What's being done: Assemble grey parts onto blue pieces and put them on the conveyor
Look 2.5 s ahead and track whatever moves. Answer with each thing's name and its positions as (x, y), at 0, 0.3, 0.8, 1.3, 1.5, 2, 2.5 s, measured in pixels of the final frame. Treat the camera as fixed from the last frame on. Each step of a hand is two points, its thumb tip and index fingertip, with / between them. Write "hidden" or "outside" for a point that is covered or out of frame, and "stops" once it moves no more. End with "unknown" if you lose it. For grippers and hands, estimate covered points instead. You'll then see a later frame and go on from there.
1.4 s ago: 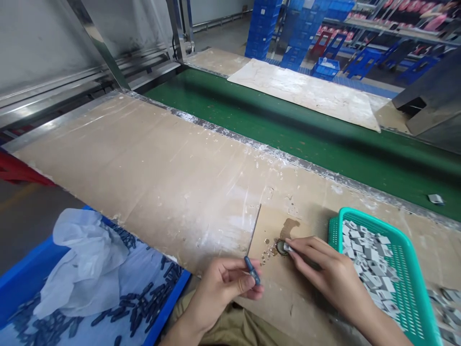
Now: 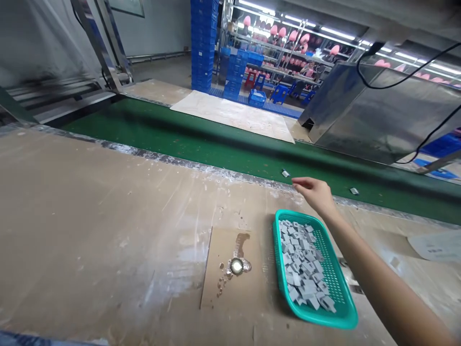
small grey plastic part: hidden hidden (291, 250) (254, 275) (236, 269) (228, 276) (238, 298)
dark blue plastic piece: hidden hidden hidden outside outside (202, 321) (240, 299)
right hand: (294, 187)/(291, 184) (289, 250)/(285, 243) (295, 248)/(288, 239) (256, 279)/(249, 267) (246, 270)/(240, 261) (244, 276)/(235, 269) (247, 310)/(244, 299)

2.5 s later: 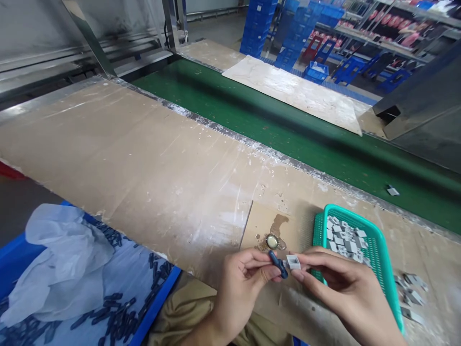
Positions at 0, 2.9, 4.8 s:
small grey plastic part: (293, 261) outside outside
dark blue plastic piece: (278, 264) outside outside
small grey plastic part: hidden (279, 238) (360, 154)
dark blue plastic piece: hidden (172, 302) (360, 156)
left hand: (283, 267)/(277, 266) (179, 310)/(180, 288) unknown
right hand: (294, 274)/(288, 265) (284, 243)/(278, 233) (361, 179)/(362, 180)

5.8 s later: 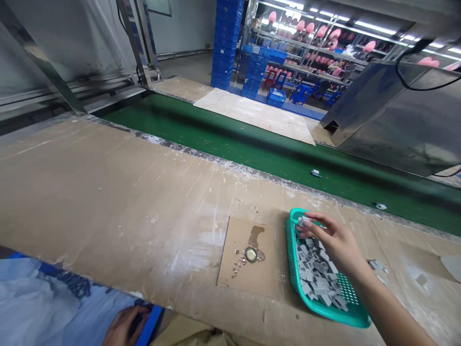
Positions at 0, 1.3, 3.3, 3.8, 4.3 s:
small grey plastic part: (303, 224) (244, 251) (322, 182) stops
dark blue plastic piece: hidden (143, 314) (319, 181) stops
small grey plastic part: hidden hidden (308, 231) (293, 230) (248, 255)
left hand: (147, 317)/(148, 312) (148, 322)/(151, 302) unknown
right hand: (306, 222)/(303, 216) (262, 253)/(261, 243) (304, 231)/(299, 232) (294, 231)/(286, 225) (260, 258)/(251, 253)

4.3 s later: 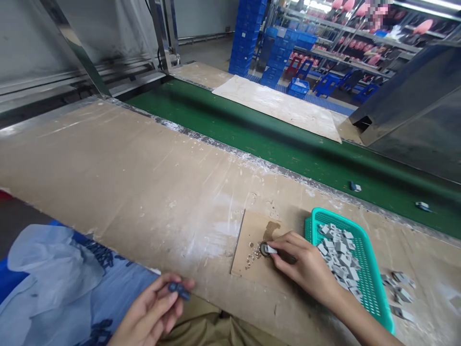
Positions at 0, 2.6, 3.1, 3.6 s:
small grey plastic part: (270, 249) (340, 181) stops
dark blue plastic piece: (179, 290) (342, 184) stops
small grey plastic part: hidden (334, 230) (271, 249) (271, 251)
right hand: (276, 253)/(266, 247) (325, 233)/(330, 232) (277, 252)/(267, 243) (279, 255)/(272, 247)

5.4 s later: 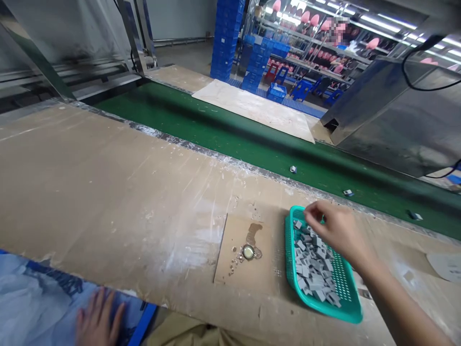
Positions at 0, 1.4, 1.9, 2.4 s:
small grey plastic part: hidden (299, 237) (257, 252) (241, 258)
right hand: (305, 212)/(303, 212) (297, 236)/(294, 230) (266, 251)/(255, 240) (257, 258)/(250, 253)

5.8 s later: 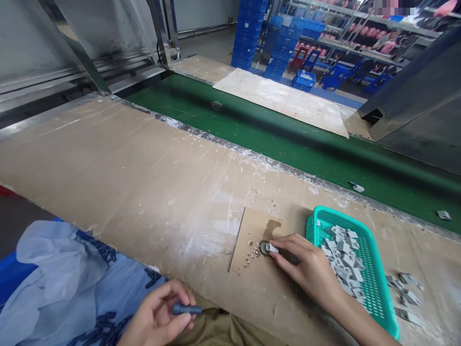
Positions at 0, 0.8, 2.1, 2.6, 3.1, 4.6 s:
small grey plastic part: (272, 247) (276, 270) (349, 173) stops
dark blue plastic piece: (186, 309) (259, 262) (344, 170) stops
small grey plastic part: hidden hidden hidden (285, 247) (271, 248) (278, 266)
left hand: (197, 308)/(187, 305) (258, 260)/(260, 262) (168, 255)/(170, 255) (148, 300)/(158, 289) (147, 295)/(139, 298) (272, 273)/(271, 258)
right hand: (278, 251)/(269, 245) (281, 283)/(280, 271) (318, 222)/(313, 217) (288, 251)/(284, 243) (276, 253)/(265, 243) (280, 280)/(278, 260)

